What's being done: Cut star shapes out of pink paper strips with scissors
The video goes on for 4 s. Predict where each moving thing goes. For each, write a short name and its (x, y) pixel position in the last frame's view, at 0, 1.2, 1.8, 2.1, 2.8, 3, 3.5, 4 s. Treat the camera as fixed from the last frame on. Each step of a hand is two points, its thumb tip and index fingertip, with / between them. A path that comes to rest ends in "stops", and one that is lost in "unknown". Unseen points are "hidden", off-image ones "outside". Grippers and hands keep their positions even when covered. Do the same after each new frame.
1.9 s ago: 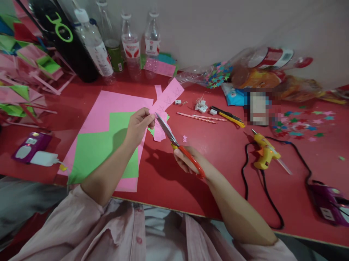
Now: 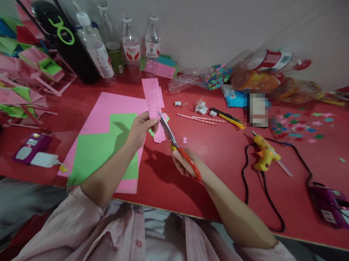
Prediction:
pink paper strip with drawn stars: (153, 97) (172, 107) (173, 115) (174, 121) (174, 124) stops

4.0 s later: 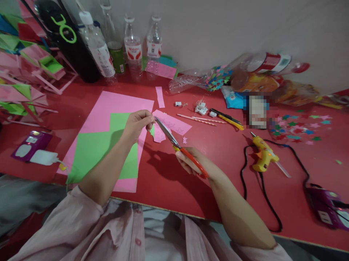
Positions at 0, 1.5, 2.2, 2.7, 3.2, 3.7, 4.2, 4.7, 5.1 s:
pink paper strip with drawn stars: (174, 125) (172, 105) (171, 104) (174, 112) (175, 122) (169, 126) (165, 127) (164, 129) (168, 128)
right hand: (173, 151)/(183, 163) (169, 150)/(176, 163) (169, 151)/(176, 162) (170, 150)/(176, 162) (168, 150)/(174, 162) (169, 150)/(172, 163) (170, 153)/(175, 163) stops

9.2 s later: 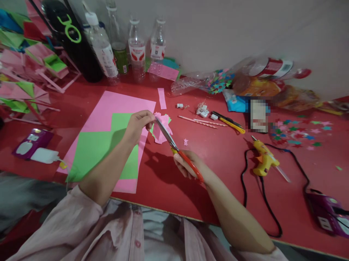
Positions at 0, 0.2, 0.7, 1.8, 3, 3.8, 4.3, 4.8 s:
red and yellow scissors: (177, 149) (177, 149) (177, 149) (176, 149) (192, 138) (214, 132) (209, 133) (223, 133)
pink paper strip with drawn stars: (159, 128) (159, 129) (163, 131) (174, 130) (171, 130) (192, 135) (188, 137) (201, 132)
left hand: (154, 118)/(153, 121) (154, 117)/(152, 120) (155, 118)/(153, 119) (158, 120)/(155, 121) (158, 120)/(156, 121) (173, 148)/(173, 151) (176, 134)/(179, 139) (178, 156)/(168, 157)
right hand: (170, 154)/(177, 164) (172, 153)/(177, 165) (172, 153)/(177, 166) (171, 151)/(175, 164) (183, 140)/(183, 151) (197, 136)/(201, 142) (192, 137)/(195, 143) (206, 134)/(207, 140)

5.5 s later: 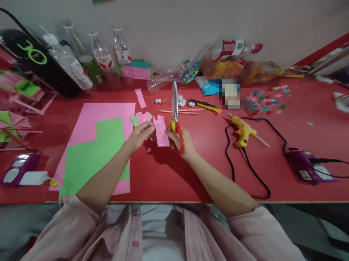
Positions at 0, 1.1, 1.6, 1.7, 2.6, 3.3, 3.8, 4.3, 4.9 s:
red and yellow scissors: (176, 125) (164, 136) (163, 133) (163, 131) (160, 138) stops
pink paper strip with drawn stars: (161, 131) (139, 119) (138, 120) (141, 116) (131, 118) stops
left hand: (155, 127)/(155, 131) (135, 113)/(134, 119) (139, 116)/(138, 116) (137, 116)/(136, 114) (137, 116)/(135, 121) (135, 117)/(132, 121) (135, 117)/(130, 122) (135, 117)/(130, 123) (133, 114)/(132, 121)
right hand: (164, 129)/(169, 134) (155, 145)/(170, 146) (156, 137)/(165, 146) (157, 134)/(165, 144) (152, 140)/(162, 149) stops

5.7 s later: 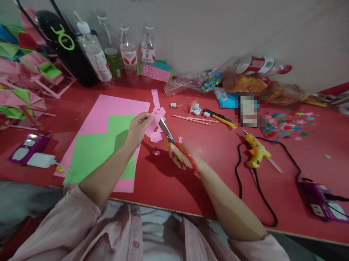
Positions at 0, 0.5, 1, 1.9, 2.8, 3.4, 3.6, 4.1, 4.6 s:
pink paper strip with drawn stars: (155, 122) (154, 124) (155, 123) (155, 125) (157, 118) (144, 114) (142, 114) (142, 110) (141, 108)
left hand: (155, 117)/(153, 121) (154, 118)/(151, 123) (155, 118)/(152, 123) (157, 120)/(153, 124) (156, 124)/(155, 123) (153, 117)/(152, 119) (153, 117)/(154, 120) stops

